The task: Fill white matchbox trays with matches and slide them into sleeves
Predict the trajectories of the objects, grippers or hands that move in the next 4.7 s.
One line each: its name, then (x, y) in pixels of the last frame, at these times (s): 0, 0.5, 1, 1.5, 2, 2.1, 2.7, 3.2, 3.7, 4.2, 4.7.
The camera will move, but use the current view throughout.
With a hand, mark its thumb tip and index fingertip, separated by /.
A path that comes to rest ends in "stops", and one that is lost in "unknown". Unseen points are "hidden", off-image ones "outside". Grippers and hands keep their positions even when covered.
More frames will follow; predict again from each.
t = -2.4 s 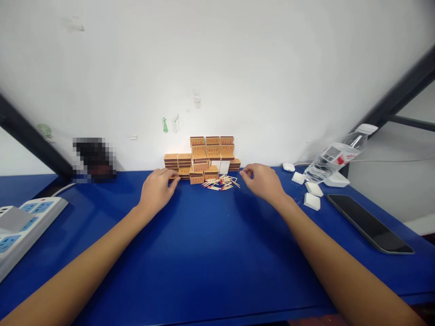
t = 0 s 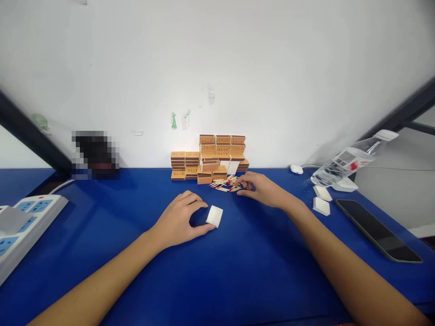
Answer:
red-tipped matches: hidden hidden (232, 193) (235, 198) (215, 222) (218, 221) (217, 225) (219, 221) (219, 222) (218, 221) hidden
red-tipped matches: hidden hidden hidden hidden hidden hidden hidden hidden (223, 191) (223, 195) (217, 215)
left hand: (213, 226)/(210, 208) (219, 223)/(215, 208) (213, 219)/(213, 211) (213, 219)/(212, 210) (215, 223)/(214, 216) (215, 223)/(214, 214) (216, 227)/(216, 219) (214, 223)/(215, 213) stops
right hand: (238, 190)/(236, 187) (236, 190)/(240, 191) (237, 193)/(240, 197) (237, 194)/(240, 200) (220, 217)/(221, 218) (222, 214)/(222, 214) (220, 223)/(221, 227) (238, 198)/(242, 203) (225, 195)/(227, 196) (227, 193)/(228, 196) (223, 203)/(223, 208)

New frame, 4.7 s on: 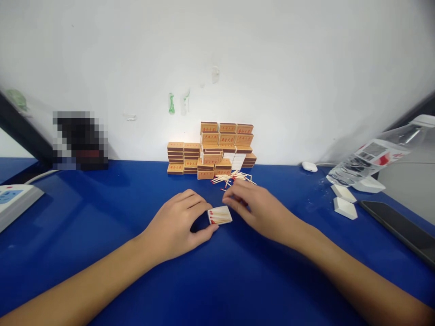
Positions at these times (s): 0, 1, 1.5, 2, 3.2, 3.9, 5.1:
white matchbox tray: (220, 216) (225, 219) (218, 212) (224, 225) (215, 210) (218, 214) (219, 215)
red-tipped match: hidden (231, 184) (224, 200) hidden hidden hidden hidden
red-tipped matches: hidden hidden hidden hidden hidden (222, 194) (220, 216)
left hand: (215, 223)/(215, 213) (219, 227)/(219, 215) (214, 220)/(212, 209) (219, 233)/(220, 222) (213, 217)/(210, 209) (215, 222)/(213, 213) (217, 223)/(215, 213)
right hand: (227, 199)/(226, 206) (233, 184)/(238, 186) (233, 198)/(235, 204) (214, 195)/(213, 195) (221, 199)/(221, 204) (227, 194)/(232, 197) (230, 213)/(230, 217)

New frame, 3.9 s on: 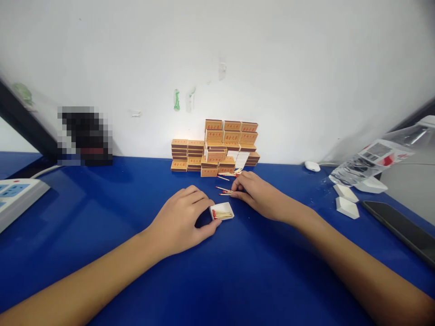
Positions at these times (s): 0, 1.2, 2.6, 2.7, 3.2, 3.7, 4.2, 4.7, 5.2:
red-tipped matches: (226, 192) (224, 214) (223, 215) hidden hidden hidden hidden hidden hidden
red-tipped match: hidden hidden (231, 200) (231, 201) (230, 208) (222, 213) (221, 219) (223, 218) hidden
right hand: (231, 192)/(235, 195) (234, 211)/(233, 215) (239, 200)/(241, 205) (239, 202)/(241, 208) (236, 208)/(239, 213) (229, 208)/(230, 214) (229, 215)/(229, 218) (230, 213)/(228, 217) (229, 191)/(233, 195)

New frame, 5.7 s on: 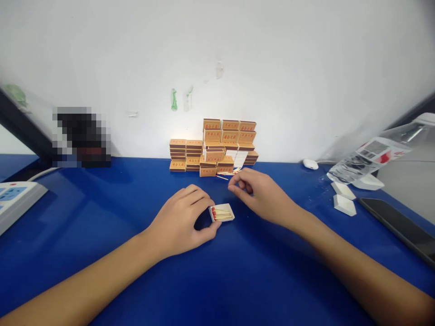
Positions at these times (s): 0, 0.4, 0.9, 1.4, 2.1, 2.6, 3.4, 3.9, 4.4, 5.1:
small bunch of red-tipped matches: hidden hidden hidden (240, 176) (238, 182) (238, 186) (225, 200) (221, 209) stops
right hand: (231, 186)/(232, 190) (231, 179)/(232, 182) (231, 195)/(230, 198) (241, 177)/(238, 173) (240, 181)/(244, 183) (238, 186)/(246, 190) (227, 202)/(233, 207) (219, 209)/(224, 211) (226, 202)/(226, 209) (230, 202)/(228, 205)

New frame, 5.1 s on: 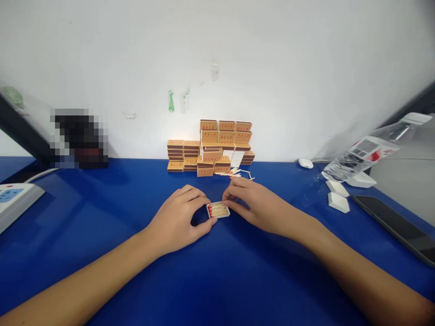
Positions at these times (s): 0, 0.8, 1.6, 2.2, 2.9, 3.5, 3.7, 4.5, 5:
red-tipped matches: hidden hidden (237, 188) (218, 209) (218, 210) hidden hidden hidden hidden
red-tipped matches: hidden hidden hidden hidden (232, 196) (218, 208) hidden hidden hidden
red-tipped match: hidden hidden hidden hidden hidden hidden hidden (251, 186) (219, 208)
right hand: (226, 201)/(225, 204) (230, 209)/(215, 208) (244, 188)/(246, 191) (227, 207)/(228, 211) (235, 195)/(239, 201) (227, 206)/(224, 210) (239, 186)/(238, 190) (256, 182)/(258, 188) (230, 205)/(229, 210)

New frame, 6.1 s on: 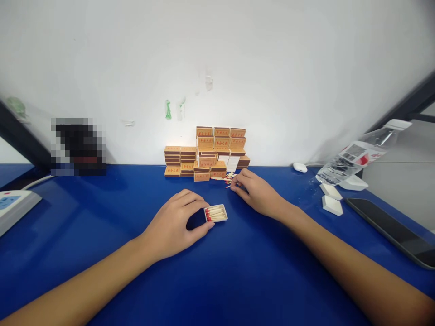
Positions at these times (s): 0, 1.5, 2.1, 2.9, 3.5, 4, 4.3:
white matchbox tray: (216, 214) (211, 204) (206, 191) (206, 190) (205, 191) (205, 190) (205, 187)
orange matchbox sleeve: (245, 158) (247, 158) (225, 183) stops
left hand: (212, 222)/(214, 212) (207, 211)/(206, 201) (203, 202)/(201, 189) (203, 202)/(203, 188) (202, 202)/(204, 190) (202, 199)/(202, 186) (200, 195)/(199, 182)
right hand: (235, 187)/(232, 189) (250, 158)/(255, 163) (231, 184)/(235, 190) (231, 184)/(226, 175) (232, 185)/(225, 177) (232, 183)/(225, 178) (234, 184)/(228, 175)

